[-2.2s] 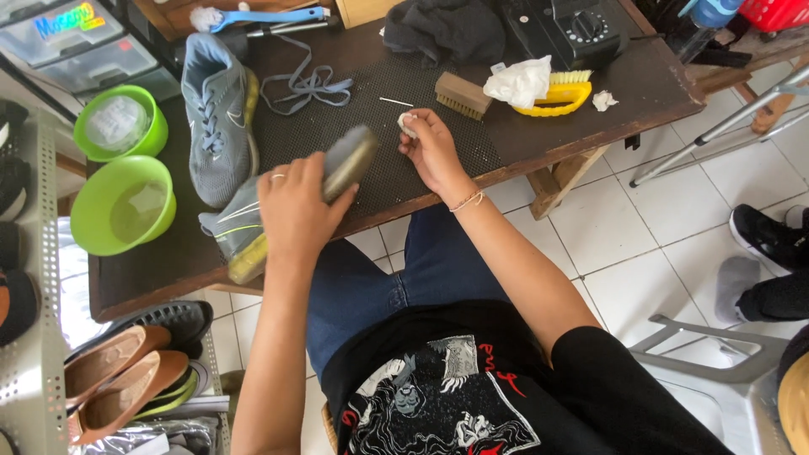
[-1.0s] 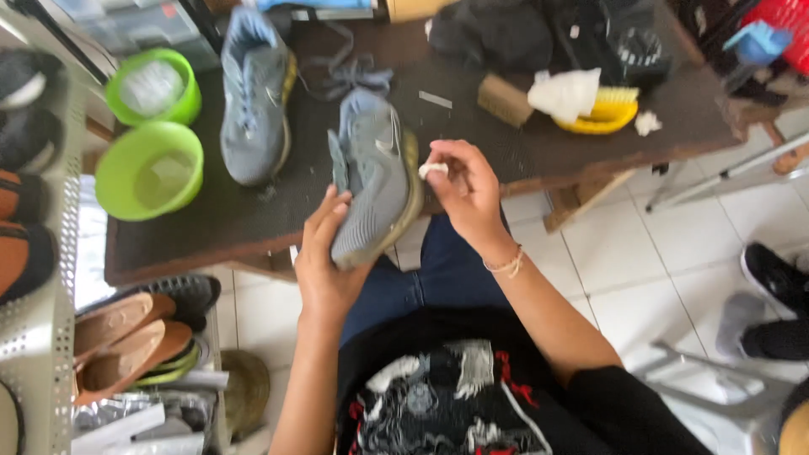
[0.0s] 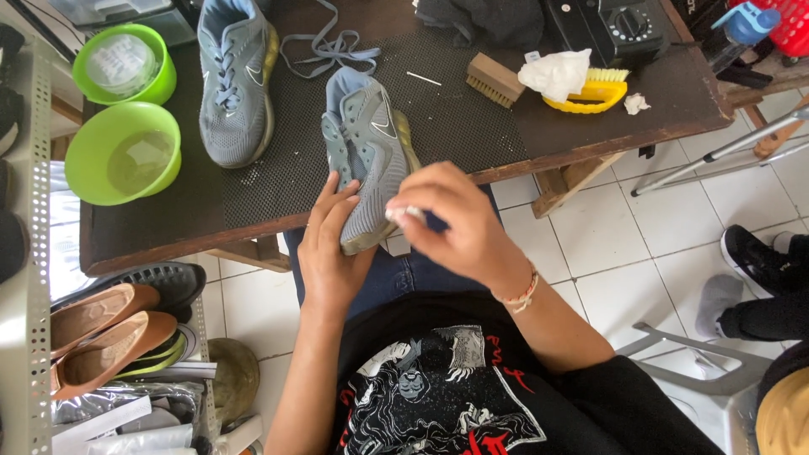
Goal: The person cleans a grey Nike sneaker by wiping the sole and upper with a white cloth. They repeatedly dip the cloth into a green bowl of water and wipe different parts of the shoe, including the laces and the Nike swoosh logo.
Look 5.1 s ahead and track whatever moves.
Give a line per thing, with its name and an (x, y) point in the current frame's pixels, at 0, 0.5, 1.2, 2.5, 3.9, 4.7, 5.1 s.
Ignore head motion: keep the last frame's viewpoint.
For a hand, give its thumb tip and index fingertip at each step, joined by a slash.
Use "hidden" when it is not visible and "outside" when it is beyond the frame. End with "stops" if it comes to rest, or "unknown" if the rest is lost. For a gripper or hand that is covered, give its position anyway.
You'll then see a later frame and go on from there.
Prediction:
grey Nike sneaker without laces: (368, 157) (369, 154) (374, 156) (368, 162) (343, 176) (319, 174) (388, 152)
small white cloth wad: (403, 215) (379, 234) (378, 247) (403, 220) (423, 139) (422, 119) (502, 141)
left hand: (383, 216)/(356, 198) (381, 213)/(355, 197) (383, 216)/(361, 197) (379, 223)/(349, 204) (350, 239)/(300, 220) (246, 271)/(244, 207) (301, 208)/(302, 171)
right hand: (396, 218)/(388, 207) (383, 234)/(371, 232) (386, 246)/(372, 250) (405, 213)/(389, 222) (422, 139)/(415, 132) (423, 111)/(419, 102) (505, 136)/(505, 129)

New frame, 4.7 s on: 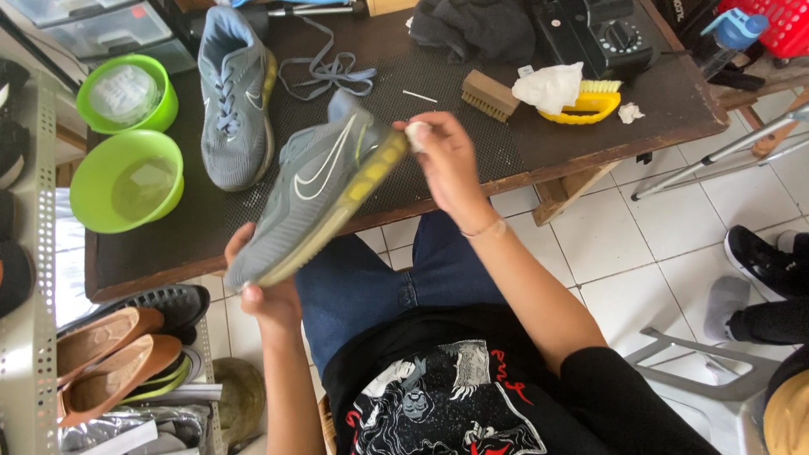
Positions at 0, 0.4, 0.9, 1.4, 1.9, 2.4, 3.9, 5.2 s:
grey Nike sneaker without laces: (316, 192) (384, 168) (386, 168) (383, 166) stops
small white cloth wad: (417, 134) (497, 153) (479, 162) (446, 179) (433, 179) (446, 174) (379, 194) (453, 156)
left hand: (246, 292)/(242, 227) (299, 226)/(299, 188) (312, 199)/(304, 182) (305, 196)/(303, 184) stops
right hand: (417, 127)/(413, 118) (499, 148)/(499, 142) (479, 159)/(478, 153) (440, 178)/(436, 172) (427, 179)/(419, 176) (441, 172)/(429, 170) (379, 195)/(368, 194) (451, 154)/(442, 155)

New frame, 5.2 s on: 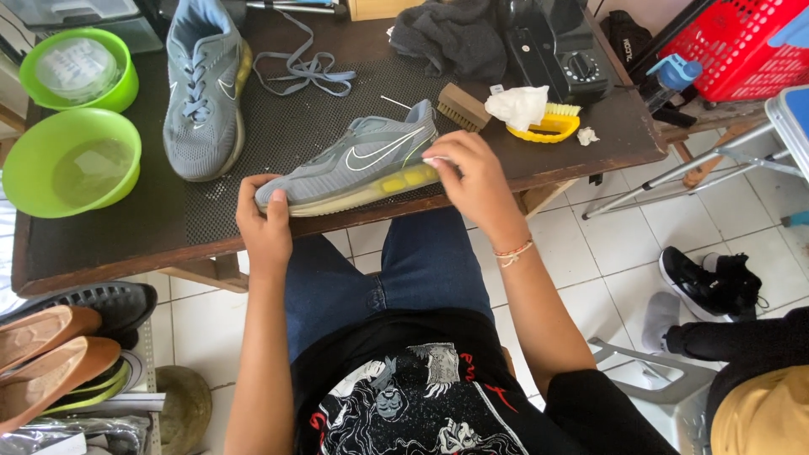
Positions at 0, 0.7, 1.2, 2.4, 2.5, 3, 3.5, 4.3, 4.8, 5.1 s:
small white cloth wad: (434, 161) (393, 166) (387, 169) (364, 185) (394, 168) (442, 154) (459, 148) (469, 160) (463, 179) (465, 169)
right hand: (432, 158)/(423, 159) (394, 166)/(385, 169) (388, 169)/(381, 170) (364, 183)/(362, 186) (393, 168)/(387, 170) (440, 153)/(433, 153) (458, 150)/(453, 145) (465, 161)/(465, 151) (463, 166)/(460, 160) (468, 160)/(464, 155)

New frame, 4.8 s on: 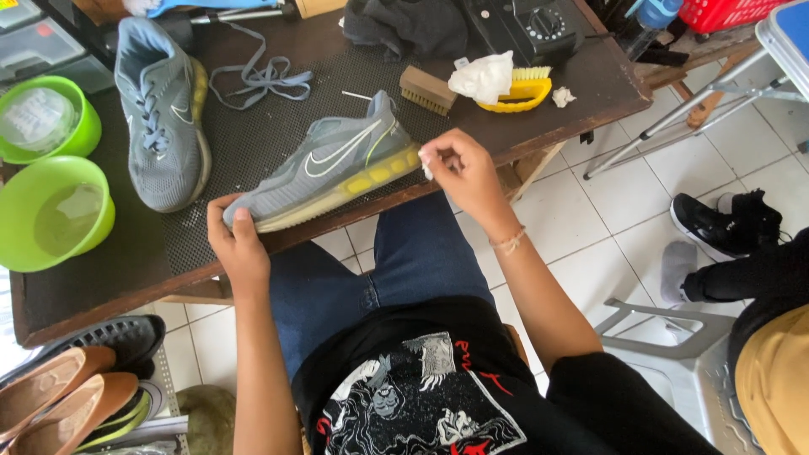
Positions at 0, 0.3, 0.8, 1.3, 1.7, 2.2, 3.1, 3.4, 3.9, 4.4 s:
small white cloth wad: (427, 168) (428, 157) (427, 158) (424, 148) (416, 161) (421, 162) (406, 174) (402, 172) (408, 167) (408, 163)
right hand: (425, 155)/(421, 150) (429, 148)/(425, 143) (426, 154)/(421, 146) (426, 148)/(418, 145) (417, 164)/(408, 161) (422, 164)/(416, 162) (403, 174)/(397, 176) (397, 175)/(392, 176) (398, 165)/(394, 166) (397, 160)/(392, 160)

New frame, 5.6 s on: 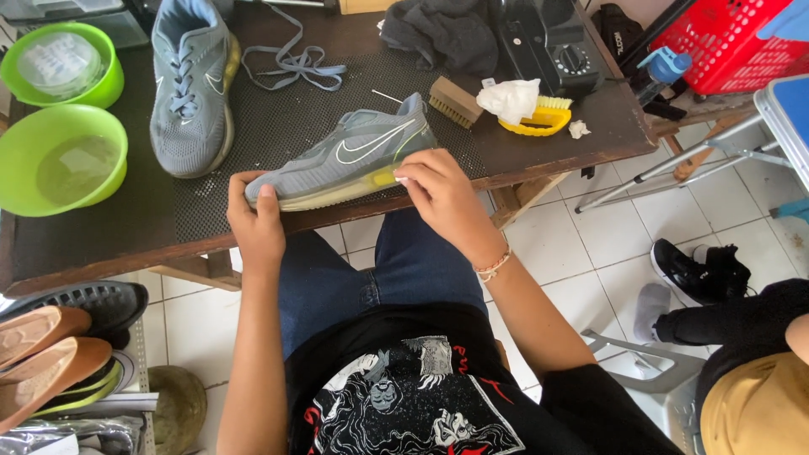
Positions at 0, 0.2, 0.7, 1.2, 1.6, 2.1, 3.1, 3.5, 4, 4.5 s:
small white cloth wad: (402, 178) (413, 175) (396, 182) (392, 181) (392, 181) (383, 185) (456, 155) (447, 156) stops
right hand: (404, 178)/(394, 178) (419, 176)/(407, 175) (398, 185)/(389, 184) (391, 183)/(383, 182) (392, 183)/(383, 182) (380, 188)/(370, 187) (461, 152)/(466, 142) (445, 164)/(448, 148) (444, 165)/(451, 158) (441, 163)/(438, 152)

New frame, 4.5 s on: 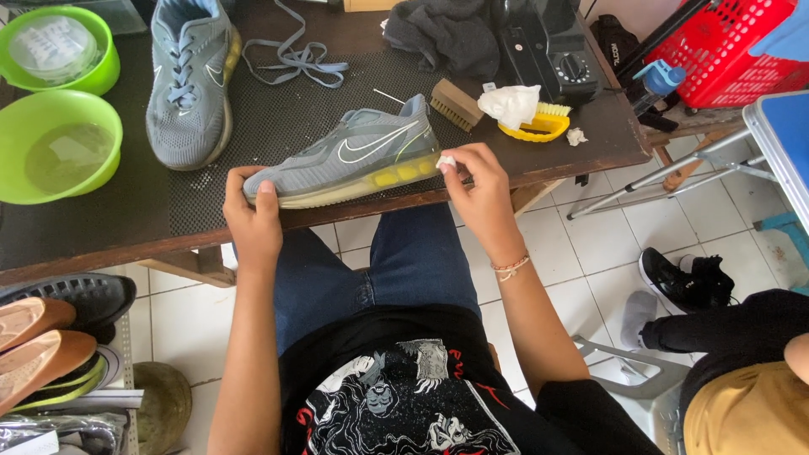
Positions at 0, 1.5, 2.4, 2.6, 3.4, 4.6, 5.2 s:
grey Nike sneaker without laces: (349, 155) (350, 156) (363, 158) (368, 151) (337, 153) (345, 150) (330, 148)
small white cloth wad: (446, 162) (477, 154) (231, 229) (97, 199) (95, 130) hidden (25, 112)
left hand: (265, 183)/(264, 175) (263, 184)/(263, 176) (285, 188)/(268, 176) (281, 188)/(282, 197) (270, 192)/(263, 191) (279, 193)/(267, 185) (260, 191)/(254, 185)
right hand: (442, 164)/(440, 153) (485, 150)/(468, 147) (220, 238)/(242, 235) (104, 205)/(84, 198) (101, 123)/(98, 128) (124, 113)/(122, 119) (21, 113)/(30, 112)

